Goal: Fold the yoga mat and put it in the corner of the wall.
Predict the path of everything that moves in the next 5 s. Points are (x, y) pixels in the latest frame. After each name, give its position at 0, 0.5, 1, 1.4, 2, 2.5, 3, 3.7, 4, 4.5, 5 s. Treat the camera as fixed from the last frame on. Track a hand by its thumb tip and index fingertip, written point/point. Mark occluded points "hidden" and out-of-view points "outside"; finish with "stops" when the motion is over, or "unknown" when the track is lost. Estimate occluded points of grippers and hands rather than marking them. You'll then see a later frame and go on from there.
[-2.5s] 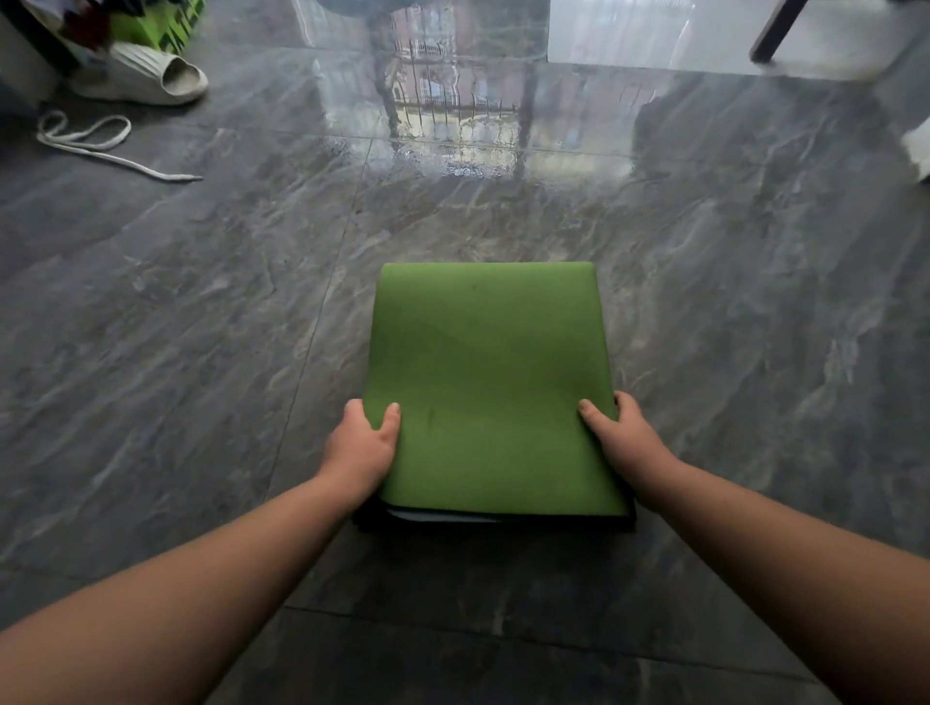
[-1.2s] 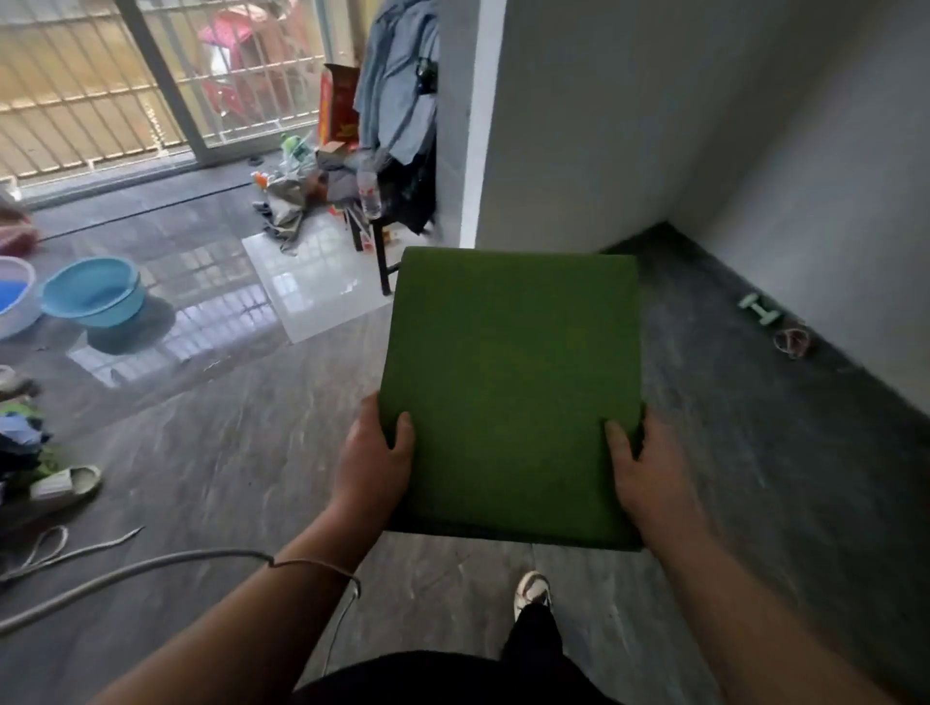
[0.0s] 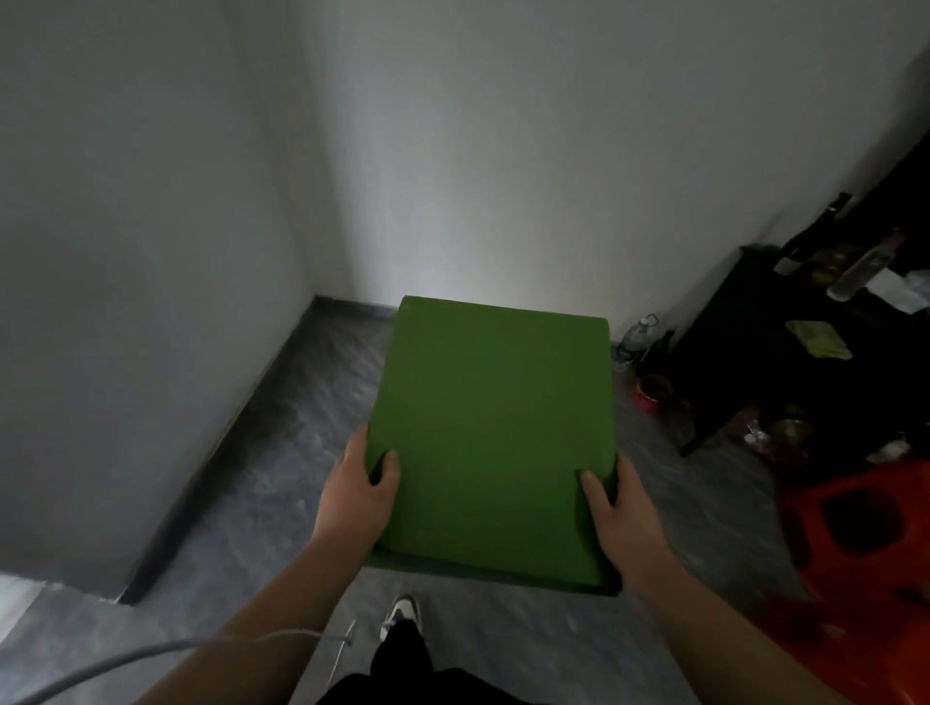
green folded yoga mat: (497, 439) (538, 316) (598, 287) (581, 316) (551, 371) (545, 380) stops
left hand: (391, 456)/(379, 427) (468, 311)/(459, 294) (553, 278)/(540, 269) (545, 295)/(537, 290) (525, 367)/(518, 360) (519, 377)/(511, 371) (521, 366)/(513, 353) (534, 358)/(530, 346) (537, 363)/(534, 351) (537, 393)/(539, 382) (538, 392)/(539, 382)
right hand: (585, 474)/(600, 449) (601, 339)/(620, 328) (651, 295)/(664, 287) (622, 314)/(635, 312) (578, 368)/(588, 373) (570, 377)/(581, 380) (570, 368)/(581, 359) (555, 362)/(561, 351) (558, 368)/(563, 360) (559, 394)/(564, 383) (560, 393)/(564, 383)

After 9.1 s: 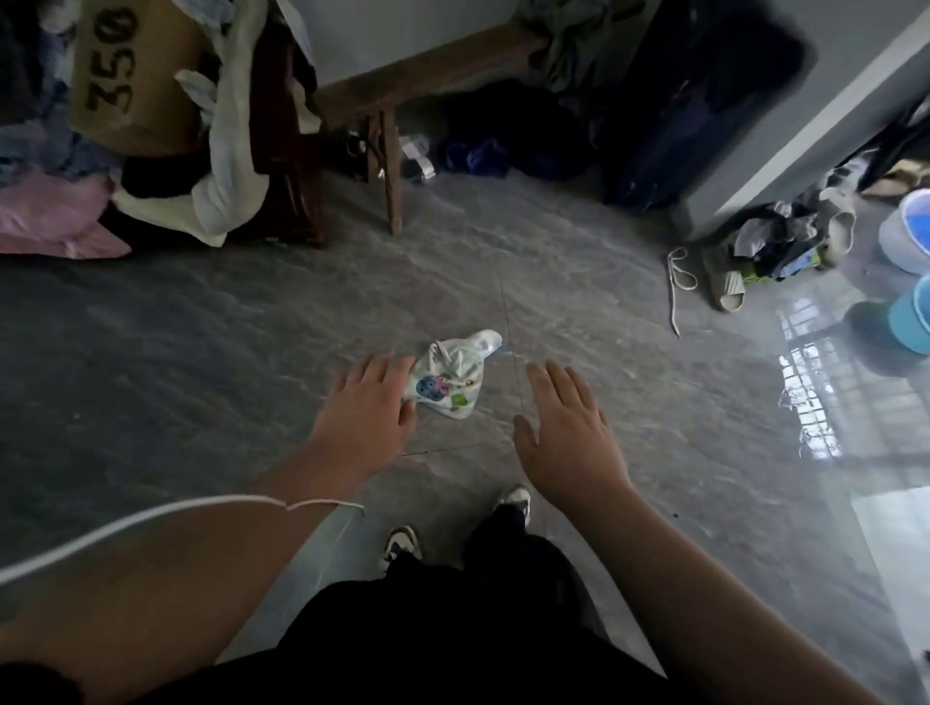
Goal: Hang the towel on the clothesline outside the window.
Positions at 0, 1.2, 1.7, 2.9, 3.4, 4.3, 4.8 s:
white cartoon-print towel: (452, 374) (454, 372) (448, 365) (857, 98) outside outside outside
left hand: (408, 408)/(406, 362) (445, 369)/(453, 361) (448, 349)/(444, 342) outside outside outside outside
right hand: (521, 418)/(536, 360) (489, 356)/(474, 345) (488, 343)/(484, 339) outside outside outside outside

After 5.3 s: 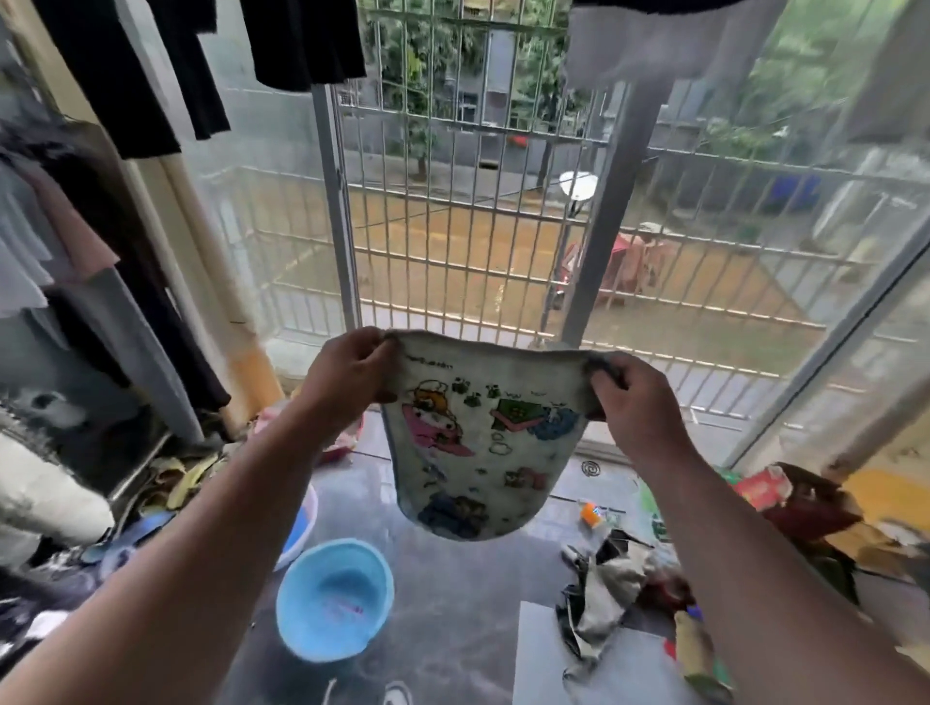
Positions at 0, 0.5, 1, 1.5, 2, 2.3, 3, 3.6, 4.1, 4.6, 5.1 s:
white cartoon-print towel: (480, 433) (463, 279) (472, 222) (472, 174) (486, 131) (500, 112) (508, 131) (505, 160) (508, 145) (508, 160) (510, 155)
left hand: (395, 343)/(404, 351) (417, 202)/(422, 212) (433, 163)/(436, 168) (436, 131)/(441, 134) (458, 84)/(460, 92) (476, 68)/(479, 74) (490, 105)/(497, 83) (485, 133)/(496, 117) (486, 109)/(487, 111) (489, 123)/(490, 125) (483, 120)/(487, 123)
right hand: (594, 372)/(580, 364) (527, 216)/(521, 221) (519, 166)/(516, 176) (511, 129)/(507, 135) (522, 90)/(523, 103) (538, 71)/(532, 83) (526, 103)/(534, 88) (521, 133)/(524, 121) (530, 114)/(528, 118) (529, 131)/(528, 131) (544, 134)/(539, 135)

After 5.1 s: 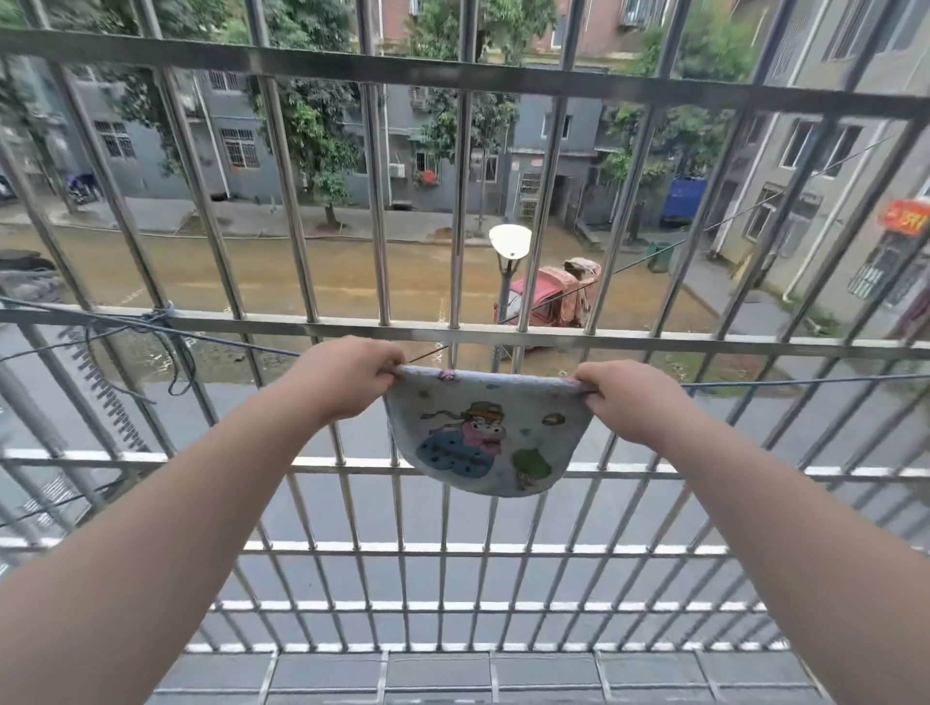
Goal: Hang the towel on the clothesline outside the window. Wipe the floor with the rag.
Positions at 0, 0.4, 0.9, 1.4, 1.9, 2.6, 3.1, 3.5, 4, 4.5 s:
white cartoon-print towel: (487, 430) (494, 461) (494, 461) hidden hidden hidden hidden hidden hidden hidden
left hand: (387, 369)/(403, 368) (499, 389)/(519, 331) outside unknown
right hand: (597, 394)/(581, 395) (627, 422)/(633, 372) outside unknown

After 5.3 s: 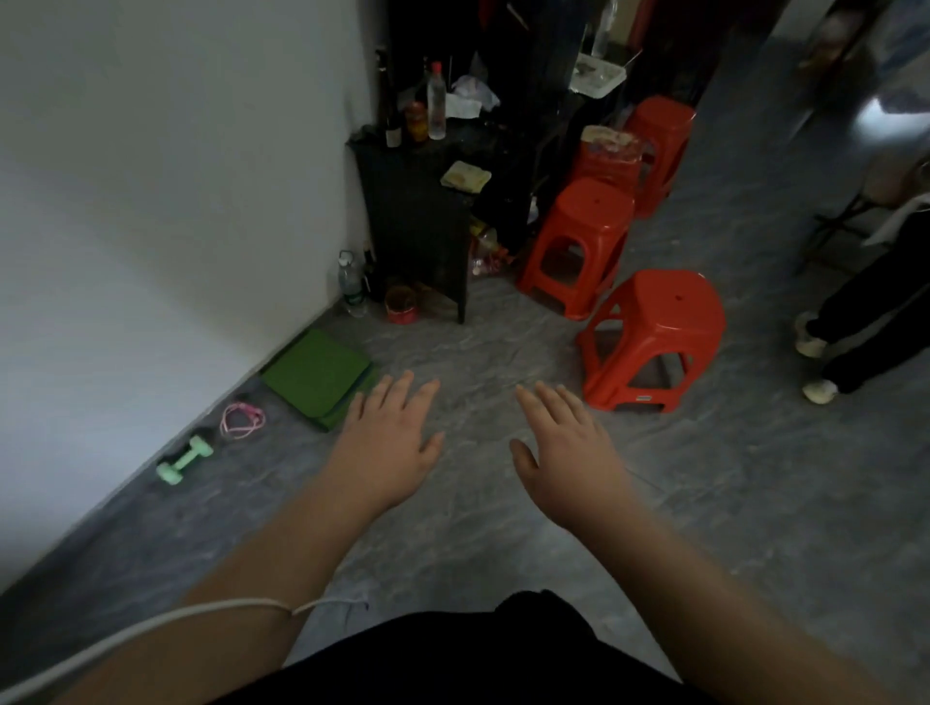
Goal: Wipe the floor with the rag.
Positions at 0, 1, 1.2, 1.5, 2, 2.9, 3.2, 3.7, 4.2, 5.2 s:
yellow-green rag: (466, 177) (466, 177) (466, 177) (466, 177) (465, 173) (344, 146) (407, 284) (559, 574) outside hidden
left hand: (442, 427)/(431, 372) (437, 147)/(433, 130) (439, 142)/(439, 129) (443, 172)/(448, 163) (449, 177)/(451, 173) (381, 133)/(339, 150) (410, 267)/(391, 279) (602, 596)/(599, 629) outside unknown
right hand: (514, 440)/(522, 386) (475, 139)/(477, 123) (477, 139)/(479, 129) (470, 169)/(470, 159) (474, 174)/(464, 172) (359, 141)/(351, 133) (384, 273)/(384, 285) (533, 576)/(510, 601) outside unknown

